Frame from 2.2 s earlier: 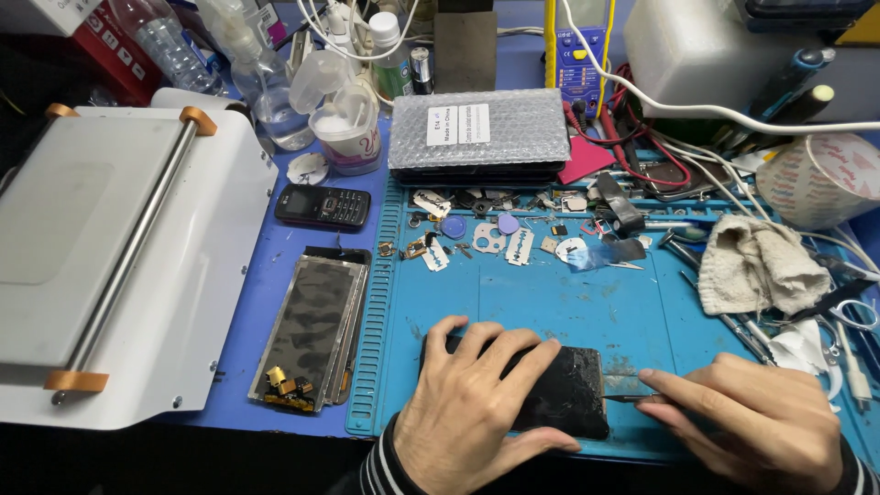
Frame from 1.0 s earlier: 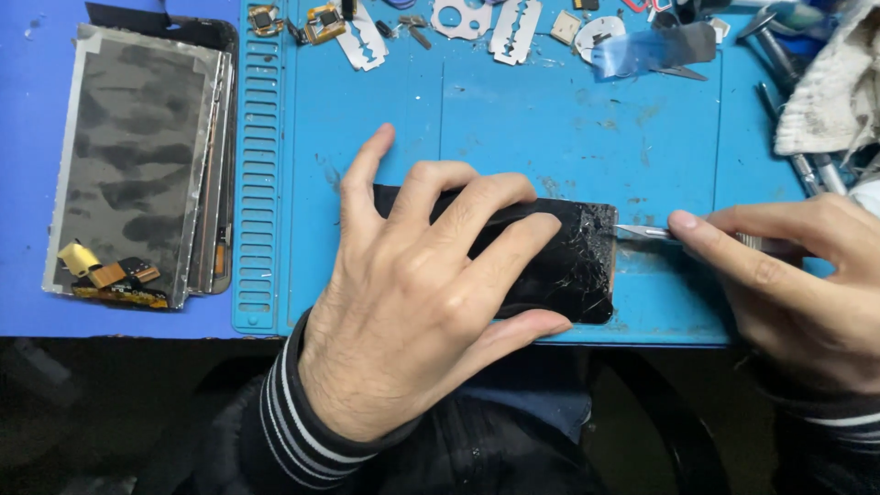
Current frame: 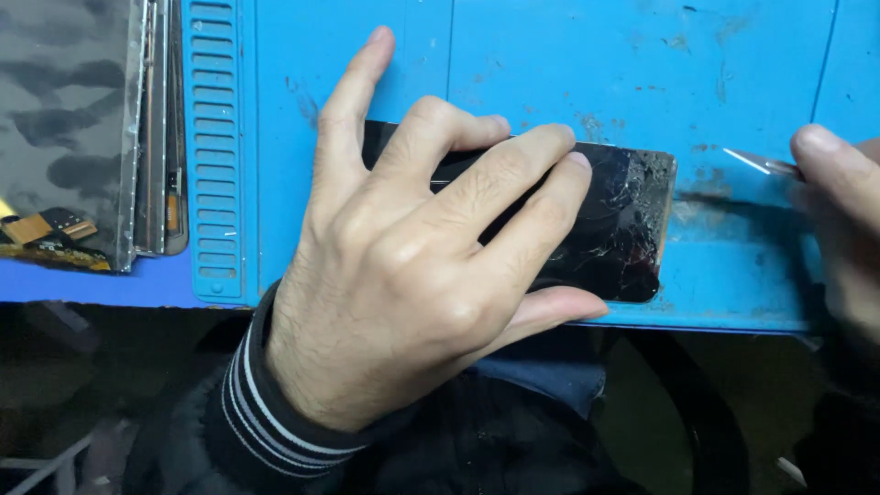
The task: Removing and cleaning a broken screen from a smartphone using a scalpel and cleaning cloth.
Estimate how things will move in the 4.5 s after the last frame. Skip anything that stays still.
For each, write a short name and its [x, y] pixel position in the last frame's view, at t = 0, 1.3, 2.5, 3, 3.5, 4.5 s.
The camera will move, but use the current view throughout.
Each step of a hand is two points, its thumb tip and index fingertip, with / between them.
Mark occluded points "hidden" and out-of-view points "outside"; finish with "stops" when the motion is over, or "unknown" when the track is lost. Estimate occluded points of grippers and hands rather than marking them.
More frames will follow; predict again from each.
metal scalpel: [789, 170] [789, 156] hidden hidden [741, 218] [725, 222]
left hand: [615, 288]/[581, 170] [618, 293]/[585, 194] [631, 280]/[585, 179] [623, 272]/[578, 182] [631, 278]/[581, 190] [616, 283]/[569, 195]
right hand: [810, 200]/[798, 139] [807, 185]/[806, 115] unknown

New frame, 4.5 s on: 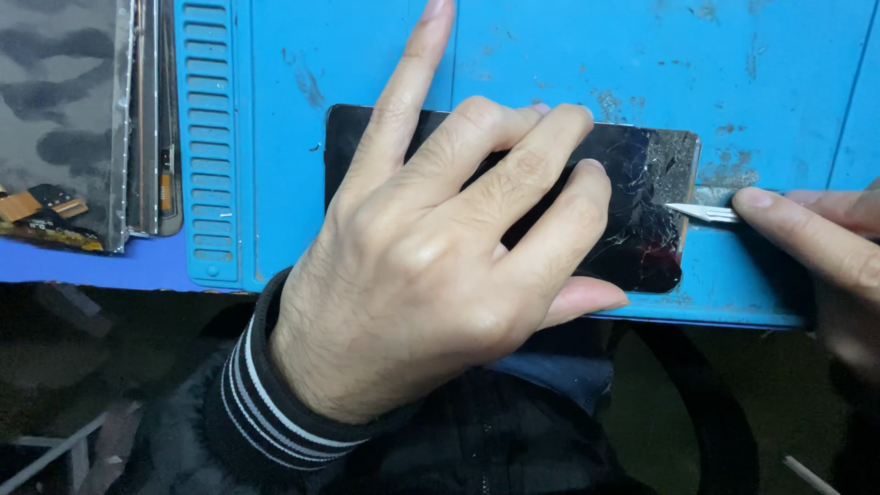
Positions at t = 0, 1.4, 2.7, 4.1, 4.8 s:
metal scalpel: [736, 216] [753, 170] [751, 171] [759, 164] [740, 177]
left hand: [629, 274]/[584, 179] [627, 271]/[588, 178] [618, 273]/[590, 184] [627, 285]/[581, 193] [608, 292]/[573, 201]
right hand: [764, 266]/[746, 203] [773, 160]/[777, 144] [757, 155]/[778, 166] [767, 149]/[784, 132] [782, 164]/[734, 174]

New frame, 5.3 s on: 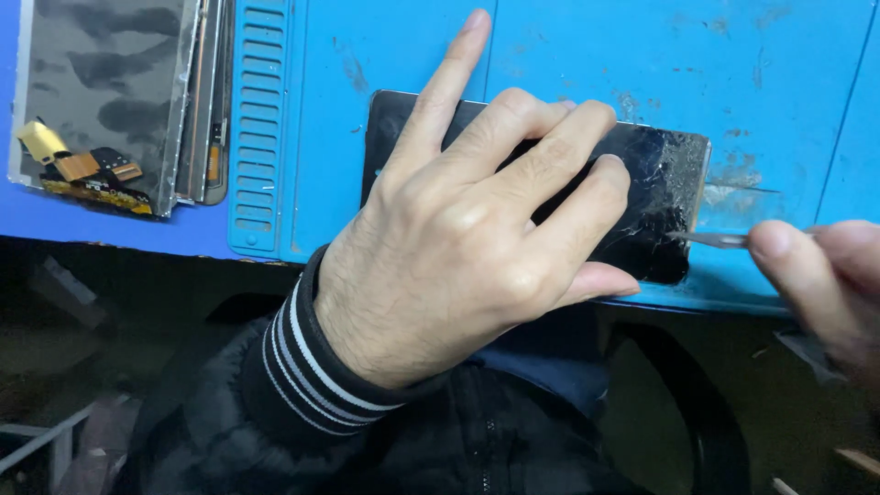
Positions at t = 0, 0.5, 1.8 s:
metal scalpel: [745, 242] [738, 212] [714, 250]
right hand: [769, 246]/[777, 265] [777, 260]/[746, 208] [757, 361]/[720, 260]

